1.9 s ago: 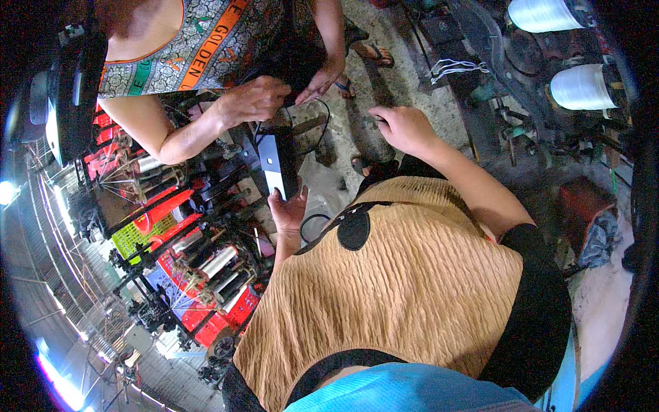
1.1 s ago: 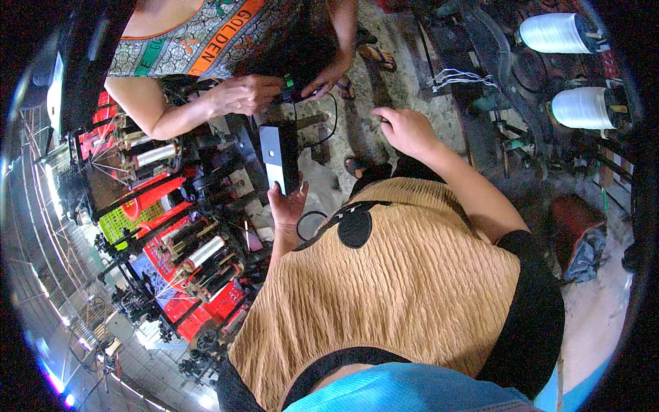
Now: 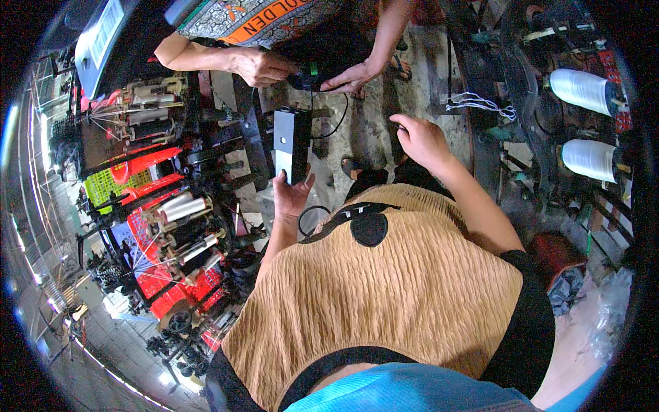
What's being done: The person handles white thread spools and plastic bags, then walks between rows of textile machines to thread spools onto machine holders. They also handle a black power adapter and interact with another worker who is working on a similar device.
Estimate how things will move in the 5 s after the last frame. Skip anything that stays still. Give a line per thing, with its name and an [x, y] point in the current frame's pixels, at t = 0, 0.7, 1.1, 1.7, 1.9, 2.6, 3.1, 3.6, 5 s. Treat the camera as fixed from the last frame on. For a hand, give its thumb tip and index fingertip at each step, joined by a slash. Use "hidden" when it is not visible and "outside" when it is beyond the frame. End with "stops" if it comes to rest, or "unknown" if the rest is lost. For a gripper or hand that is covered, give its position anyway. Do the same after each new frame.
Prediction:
long black and gray power bank: [290, 145] [300, 144] [316, 141] [313, 126] [321, 128] [313, 146] [324, 147] [331, 143] [340, 146]
small black box device with barcode label: [308, 76] [308, 76] [316, 78] [303, 62] [349, 53] [350, 70] [352, 79] [362, 75] [349, 77]
left hand: [280, 173]/[291, 159] [287, 173]/[296, 161] [300, 167]/[311, 153] [298, 155]/[307, 139] [303, 156]/[310, 137] [298, 169]/[283, 108] [316, 164]/[308, 88] [316, 157]/[312, 85] [318, 163]/[307, 129]
right hand: [400, 130]/[394, 120] [361, 75]/[357, 62] [315, 77]/[335, 58] [322, 53]/[330, 24] [374, 48]/[368, 34] [396, 50]/[351, 64] [390, 63]/[357, 62] [396, 58]/[365, 62] [378, 63]/[365, 57]

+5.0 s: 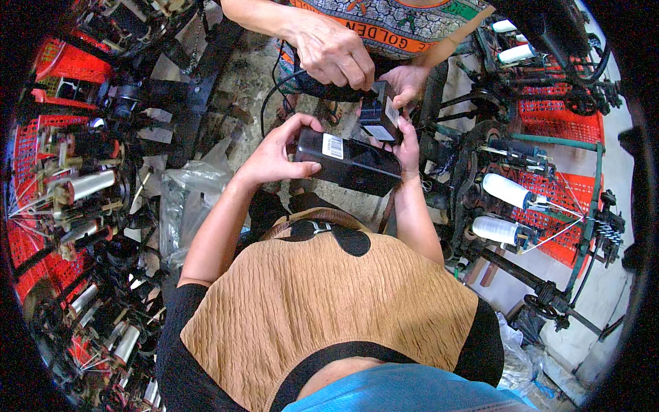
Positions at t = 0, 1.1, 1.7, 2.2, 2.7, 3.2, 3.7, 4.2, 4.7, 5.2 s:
long black and gray power bank: [347, 162] [336, 141] [344, 97] [351, 78] [355, 71] [366, 89] [307, 195] [330, 297] [253, 389] [253, 389]
small black box device with barcode label: [379, 112] [364, 81] [354, 44] [357, 39] [329, 79] stops
left hand: [316, 168]/[318, 131] [300, 147]/[302, 111] [315, 113]/[306, 74] [315, 93]/[313, 62] [322, 71]/[326, 53] [333, 87]/[332, 75] [285, 189]/[283, 165] [248, 288]/[242, 268] [257, 304]/[234, 289] [219, 390]/[215, 397]
right hand: [401, 116]/[386, 103] [376, 100]/[389, 59] [368, 65]/[376, 32] [374, 104]/[389, 34] [373, 95]/[402, 52] [377, 106]/[400, 61] [376, 108]/[403, 62] [358, 116]/[395, 79] [331, 183]/[341, 163] [238, 387]/[229, 403]

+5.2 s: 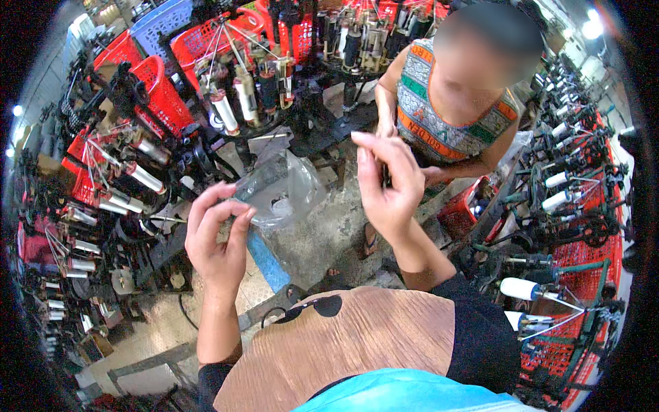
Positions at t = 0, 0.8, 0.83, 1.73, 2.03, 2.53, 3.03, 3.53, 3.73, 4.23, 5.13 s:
left hand: [249, 211]/[242, 208] [176, 325]/[183, 327] [173, 328]/[180, 328] [118, 384]/[119, 382] [117, 404]/[117, 402] [96, 408]/[96, 407] unknown
right hand: [358, 145]/[355, 135] [198, 286]/[188, 280] [191, 299]/[180, 294] [96, 323]/[94, 322] [93, 365]/[93, 366] [84, 373]/[84, 373] [67, 369]/[66, 368] [86, 369]/[86, 367] [85, 363]/[86, 360] [68, 373]/[68, 371] unknown

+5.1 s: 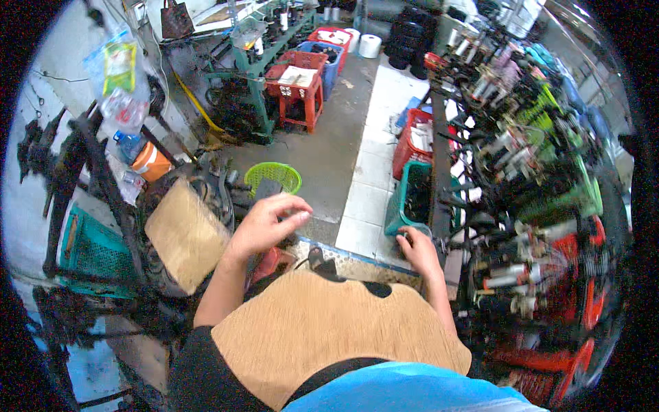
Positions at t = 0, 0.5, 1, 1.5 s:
left hand: [308, 213]/[309, 209] [332, 53]/[332, 53] [278, 25]/[276, 26] [291, 17]/[288, 19]
right hand: [401, 239]/[404, 232] [407, 106]/[409, 108] [298, 9]/[295, 8] [264, 8]/[259, 6]

